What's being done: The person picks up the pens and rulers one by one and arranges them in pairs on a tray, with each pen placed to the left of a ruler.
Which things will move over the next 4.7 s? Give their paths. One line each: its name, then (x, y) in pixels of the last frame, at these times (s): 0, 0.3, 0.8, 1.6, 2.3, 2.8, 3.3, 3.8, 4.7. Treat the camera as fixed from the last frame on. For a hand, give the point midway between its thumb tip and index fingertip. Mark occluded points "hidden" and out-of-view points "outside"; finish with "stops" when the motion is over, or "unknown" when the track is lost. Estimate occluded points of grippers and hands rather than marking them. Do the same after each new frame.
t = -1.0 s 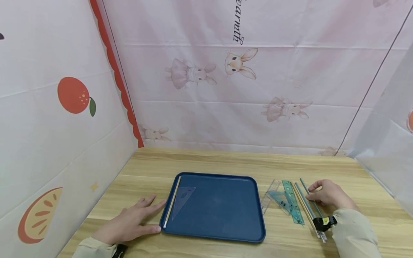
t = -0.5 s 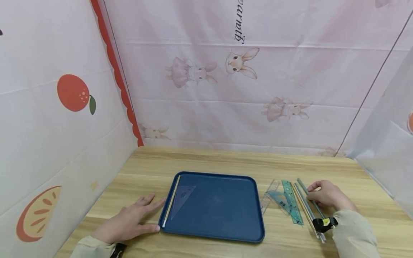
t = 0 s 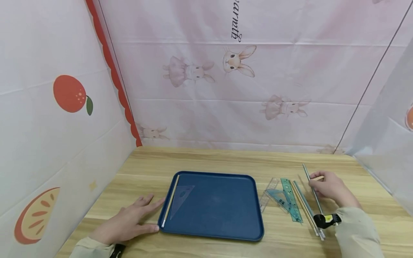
teal pencil: (313, 191) (305, 184) (288, 182) (268, 182) (257, 182) (246, 183) (239, 185) (230, 187) (216, 196)
right hand: (306, 180) (301, 170) (285, 168) (266, 167) (253, 166) (242, 167) (234, 169) (226, 171) (211, 179)

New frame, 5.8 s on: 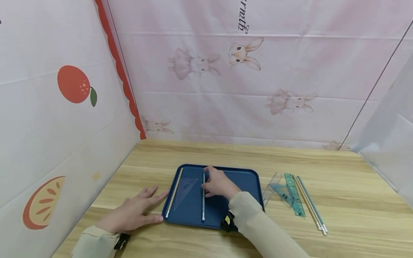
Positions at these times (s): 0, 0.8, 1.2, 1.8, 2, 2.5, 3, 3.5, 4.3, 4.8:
right hand: (199, 178) (194, 179) (194, 180) (194, 181) (193, 181) (197, 178) (208, 176) (222, 175) (245, 178) (258, 177)

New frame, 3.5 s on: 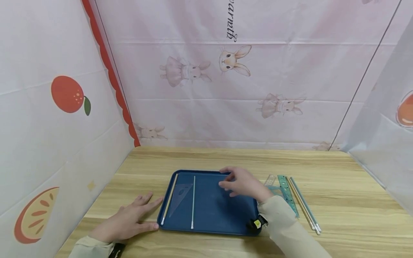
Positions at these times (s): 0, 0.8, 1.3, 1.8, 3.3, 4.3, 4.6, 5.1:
right hand: (216, 178) (239, 180) (252, 179) (270, 174) (276, 190) (278, 185) (278, 182) (278, 178)

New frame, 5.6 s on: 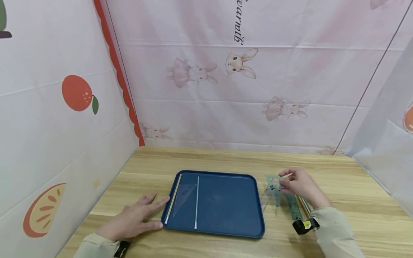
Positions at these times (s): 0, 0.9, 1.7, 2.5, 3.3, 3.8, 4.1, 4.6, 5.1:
translucent blue triangle ruler: (275, 187) (260, 188) (244, 188) (230, 189) (217, 189) (211, 190) (208, 192) (205, 194) (203, 195)
right hand: (277, 178) (264, 178) (246, 178) (232, 178) (219, 179) (213, 180) (211, 181) (207, 184) (207, 187)

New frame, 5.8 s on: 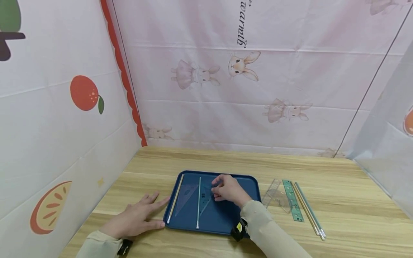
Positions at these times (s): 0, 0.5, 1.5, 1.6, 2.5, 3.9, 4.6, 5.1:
right hand: (209, 188) (209, 187) (222, 182) (224, 181) (241, 178) (269, 174) (289, 176) (299, 183)

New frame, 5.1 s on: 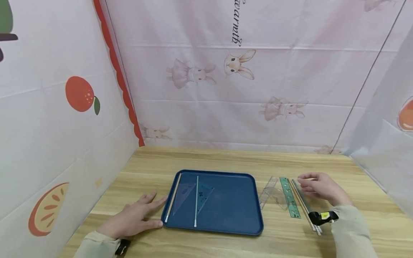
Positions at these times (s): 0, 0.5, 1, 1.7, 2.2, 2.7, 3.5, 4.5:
teal pencil: (307, 206) (307, 206) (307, 205) (308, 204) (308, 204) (310, 202) (311, 194) (303, 188)
right hand: (296, 180) (297, 188) (297, 189) (299, 190) (298, 193) (300, 190) (303, 180) (300, 172)

